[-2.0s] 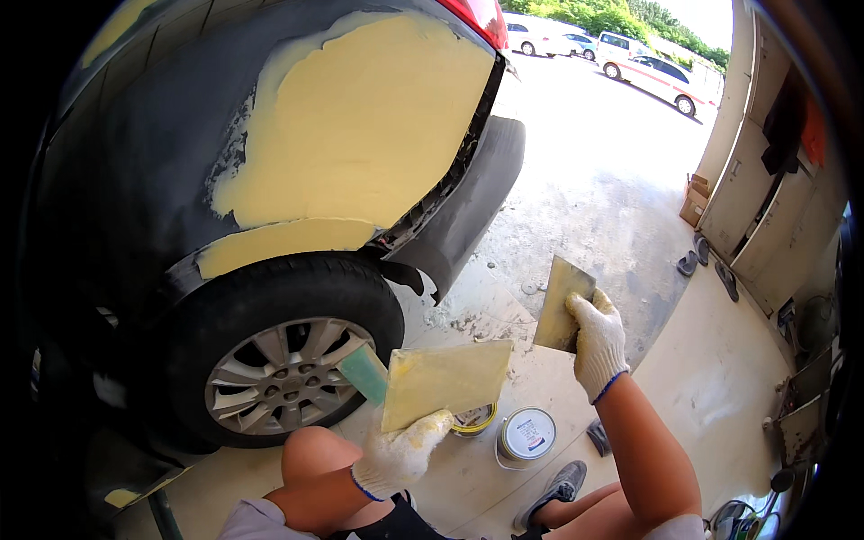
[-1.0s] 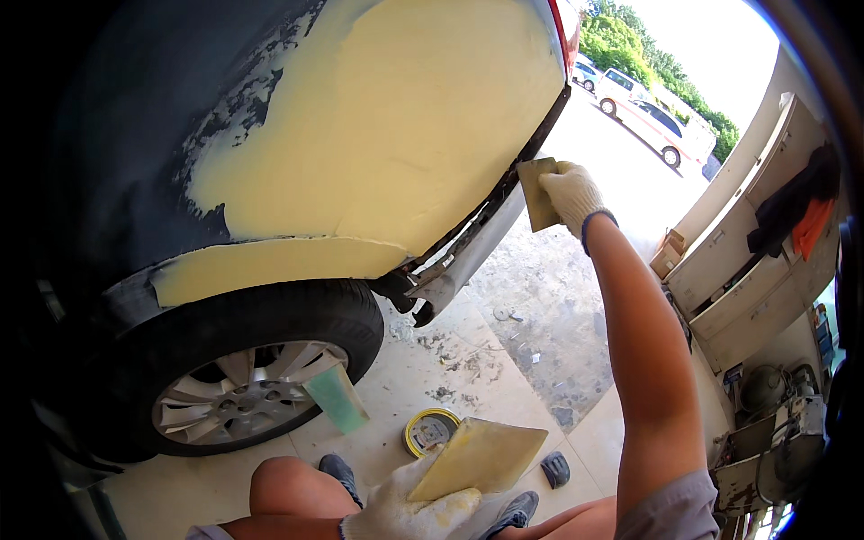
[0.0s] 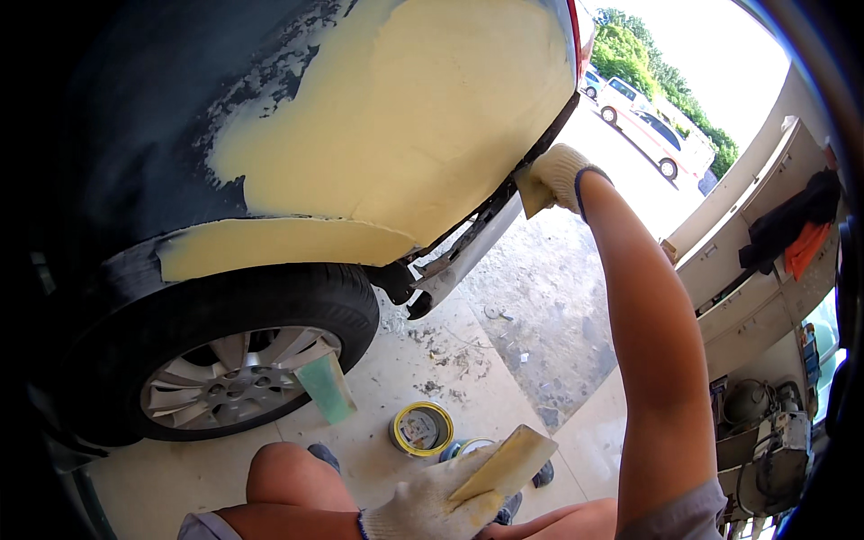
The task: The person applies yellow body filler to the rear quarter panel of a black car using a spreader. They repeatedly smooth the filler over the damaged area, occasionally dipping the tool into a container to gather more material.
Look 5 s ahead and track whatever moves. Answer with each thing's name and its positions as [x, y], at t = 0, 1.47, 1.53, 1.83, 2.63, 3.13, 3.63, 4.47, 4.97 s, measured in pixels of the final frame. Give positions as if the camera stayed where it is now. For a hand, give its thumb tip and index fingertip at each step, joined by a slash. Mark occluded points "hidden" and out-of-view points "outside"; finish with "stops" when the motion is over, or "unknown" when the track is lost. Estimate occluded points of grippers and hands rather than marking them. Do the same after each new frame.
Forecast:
metal putty scraper: [532, 192] [523, 226] [517, 237] [522, 222] [533, 418] [534, 431] [496, 467] [548, 415] [519, 441]
wide yellow plastic spreader: [508, 467] [514, 466] [512, 467] [508, 466] [500, 429] [502, 450] [504, 417] [477, 433] [489, 471]
left hand: [492, 502]/[496, 460] [496, 503]/[502, 464] [496, 503]/[504, 463] [492, 505]/[502, 473] [498, 460]/[501, 439] [498, 463]/[510, 438] [492, 460]/[497, 431] [470, 444]/[471, 424] [479, 428]/[486, 426]
right hand: [559, 194]/[552, 189] [536, 205]/[531, 205] [523, 223]/[518, 222] [529, 210]/[526, 213] [545, 420]/[540, 408] [551, 432]/[544, 406] [514, 478]/[511, 469] [554, 422]/[553, 405] [523, 431]/[500, 434]

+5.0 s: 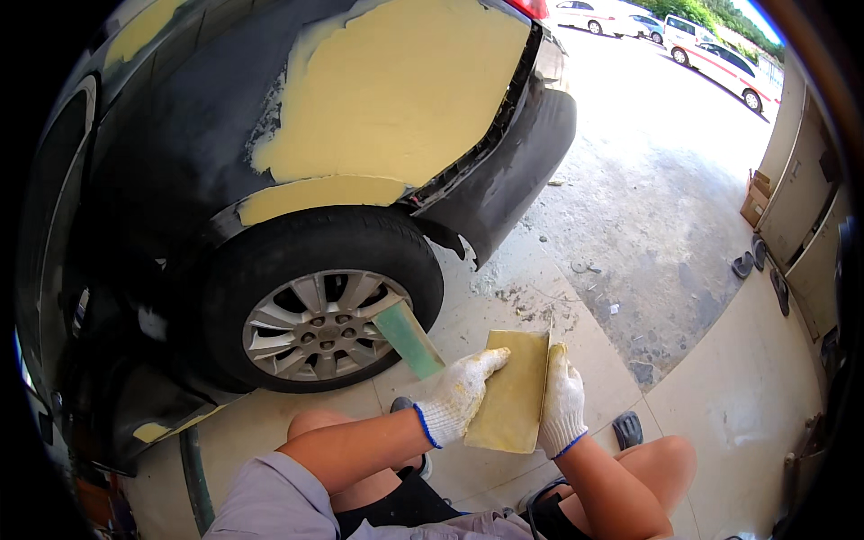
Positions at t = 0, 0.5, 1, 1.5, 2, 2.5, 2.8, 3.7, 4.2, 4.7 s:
metal putty scraper: [548, 364] [564, 354] [553, 367] [526, 381] [579, 335] [643, 356] [658, 378] [608, 360] [594, 366] [605, 367]
wide yellow plastic spreader: [510, 391] [487, 360] [482, 385] [480, 408] [449, 369] [500, 408] [515, 426] [548, 434] [545, 433] [553, 438]
left hand: [492, 340]/[511, 346] [472, 324]/[488, 329] [484, 327]/[508, 349] [495, 350]/[512, 376] [468, 328]/[485, 343] [523, 391]/[520, 399] [522, 403]/[512, 413] [541, 412]/[538, 401] [537, 413]/[534, 408] [542, 412]/[539, 412]
right hand: [549, 352]/[529, 356] [576, 351]/[573, 345] [567, 362]/[562, 351] [530, 386]/[531, 375] [593, 340]/[587, 329] [657, 360]/[652, 342] [666, 374]/[658, 364] [617, 352]/[604, 357] [597, 357]/[588, 363] [610, 358]/[600, 360]

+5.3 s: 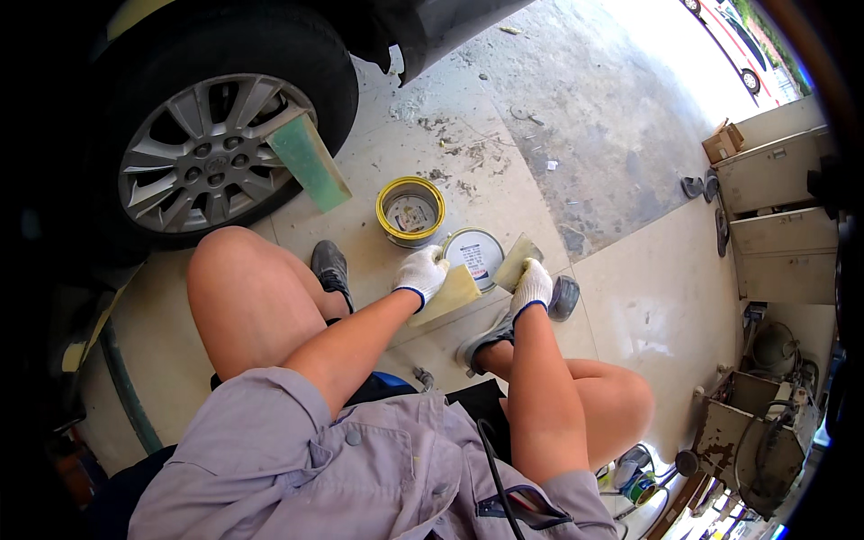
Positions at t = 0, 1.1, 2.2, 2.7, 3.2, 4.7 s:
metal putty scraper: [517, 262] [491, 258] [505, 254] [507, 256] [504, 254] [512, 252]
wide yellow plastic spreader: [448, 293] [449, 267] [417, 257] [424, 257] [426, 252] [461, 277]
round metal can lid with white label: [474, 258] [474, 258] [474, 258] [474, 258] [474, 258] [479, 239]
left hand: [447, 262]/[439, 251] [451, 251]/[446, 255] [409, 214]/[398, 239] [418, 217]/[403, 237] [425, 214]/[410, 234] [464, 252]/[455, 244]
right hand: [528, 259]/[527, 259] [503, 255]/[501, 254] [516, 253]/[513, 250] [516, 254]/[514, 253] [514, 253]/[512, 250] [521, 250]/[510, 246]

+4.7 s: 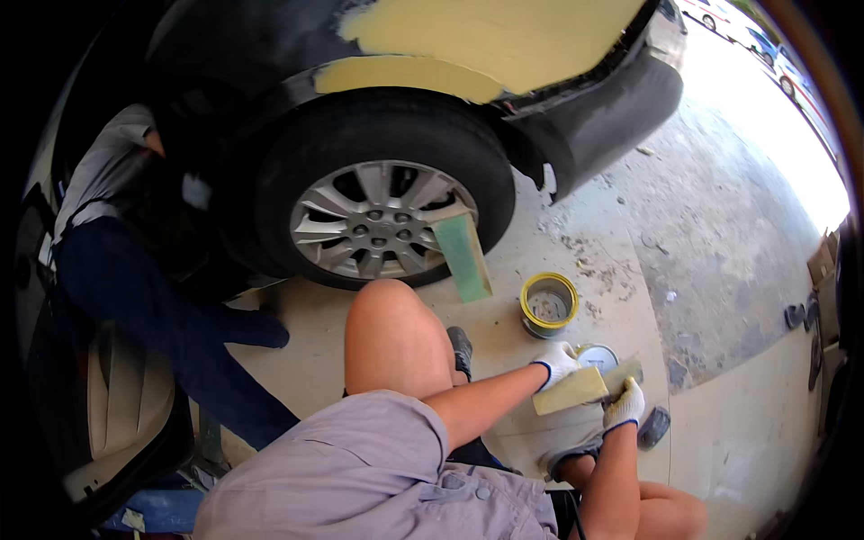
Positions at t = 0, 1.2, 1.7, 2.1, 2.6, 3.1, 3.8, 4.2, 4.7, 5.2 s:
metal putty scraper: [621, 378] [688, 368] [643, 378] [622, 380] [645, 371] [622, 380] [593, 390] [592, 402] [579, 403] [589, 397]
wide yellow plastic spreader: [571, 391] [548, 323] [558, 349] [551, 356] [541, 387] [551, 392] stops
round metal can lid with white label: [595, 360] [588, 293] [593, 319] [581, 330] [576, 350] [583, 349] [581, 344] stops
left hand: [580, 369]/[574, 361] [561, 304]/[562, 304] [573, 318]/[584, 337] [576, 327]/[584, 343] [577, 345]/[585, 367] [583, 356]/[592, 369] [581, 352]/[591, 366] stops
right hand: [629, 378]/[621, 372] [699, 368]/[695, 365] [648, 378]/[646, 377] [631, 378]/[627, 377] [651, 368]/[651, 368] [601, 395]/[603, 393] [596, 408]/[595, 407] [592, 423]/[592, 419] [584, 402]/[586, 402] [592, 403]/[593, 399]

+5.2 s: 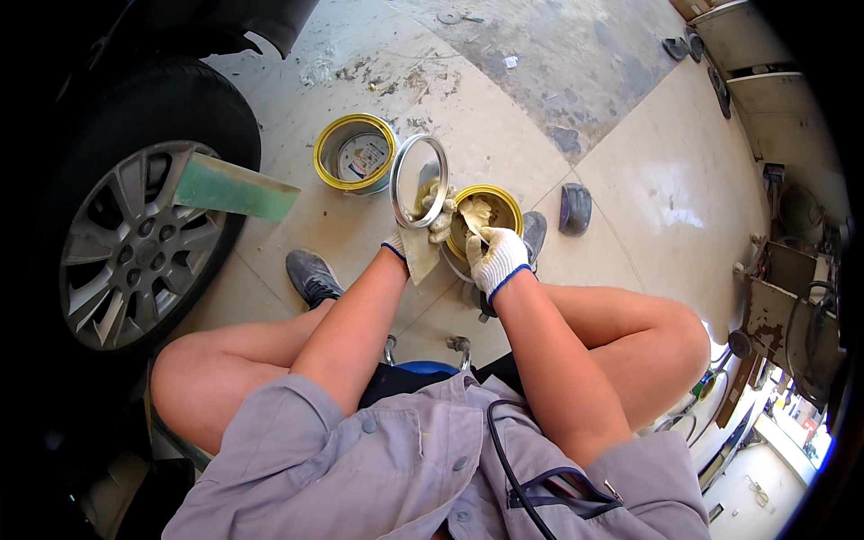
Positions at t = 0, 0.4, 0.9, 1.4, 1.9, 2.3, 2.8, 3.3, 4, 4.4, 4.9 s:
metal putty scraper: [475, 225] [497, 227] [484, 214] [490, 215] [512, 221] [495, 201] [489, 198] [484, 196] [479, 198] [469, 206] [466, 210]
wide yellow plastic spreader: [420, 251] [422, 247] [426, 245] [425, 246] [451, 189] [425, 201] [437, 221] [435, 224] [429, 224] stops
round metal can lid with white label: [420, 181] [425, 179] [432, 176] [434, 177] [462, 130] [438, 140] [442, 161] [439, 160] stops
yellow-rimmed can of body filler: [483, 227] [483, 227] [483, 227] [483, 227] [475, 213] [454, 219] [459, 219] [460, 219] [462, 217] [465, 215] [471, 213]
left hand: [422, 184]/[448, 192] [432, 186]/[453, 192] [432, 184]/[454, 195] [430, 182]/[456, 193] [460, 147]/[475, 148] [437, 154]/[446, 152] [437, 170]/[454, 174] stops
right hand: [484, 229]/[481, 225] [505, 240]/[505, 220] [504, 218]/[502, 211] [508, 226]/[509, 218] [524, 217]/[526, 221] [512, 211]/[510, 198] [471, 202]/[481, 200] [491, 209]/[496, 204] [490, 200]/[489, 191] [483, 214]/[485, 211] [475, 217]/[467, 215]

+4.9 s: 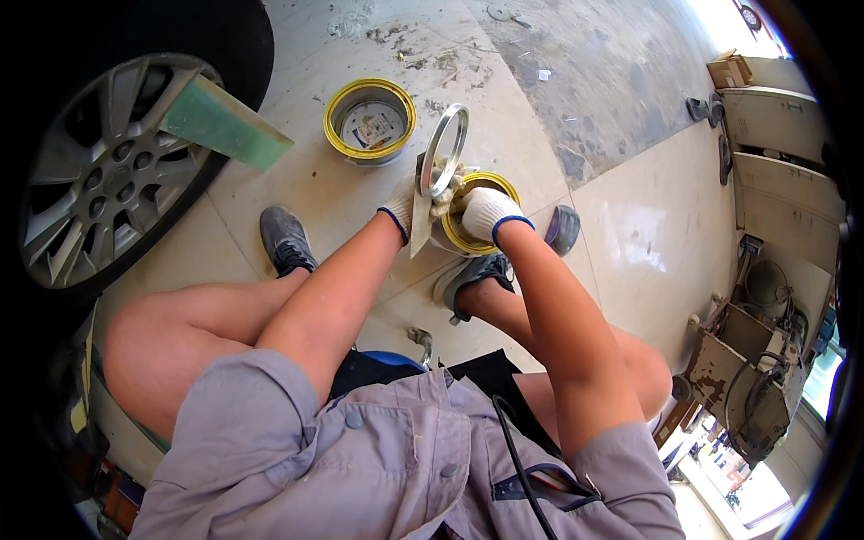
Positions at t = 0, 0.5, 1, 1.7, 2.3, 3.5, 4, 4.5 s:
metal putty scraper: [460, 207] [469, 200] [498, 236] [511, 233] [508, 230] [673, 251] [783, 240] [811, 248]
wide yellow plastic spreader: [420, 216] [418, 213] [412, 199] [393, 194] [389, 199] [448, 218] [443, 229] [443, 226]
round metal can lid with white label: [444, 150] [440, 151] [438, 142] [441, 155] [431, 151] [483, 200] [479, 205] [479, 205]
left hand: [440, 163]/[457, 171] [436, 161]/[455, 170] [435, 158]/[447, 163] [404, 157]/[407, 159] [400, 165]/[408, 166] [449, 177]/[444, 168] [461, 193]/[447, 171] [469, 201]/[443, 160]
right hand: [469, 216]/[460, 211] [474, 220]/[469, 216] [509, 234]/[508, 215] [527, 234]/[522, 217] [524, 231]/[519, 217] [703, 265]/[686, 216] [797, 276]/[802, 219] [821, 294]/[825, 224]

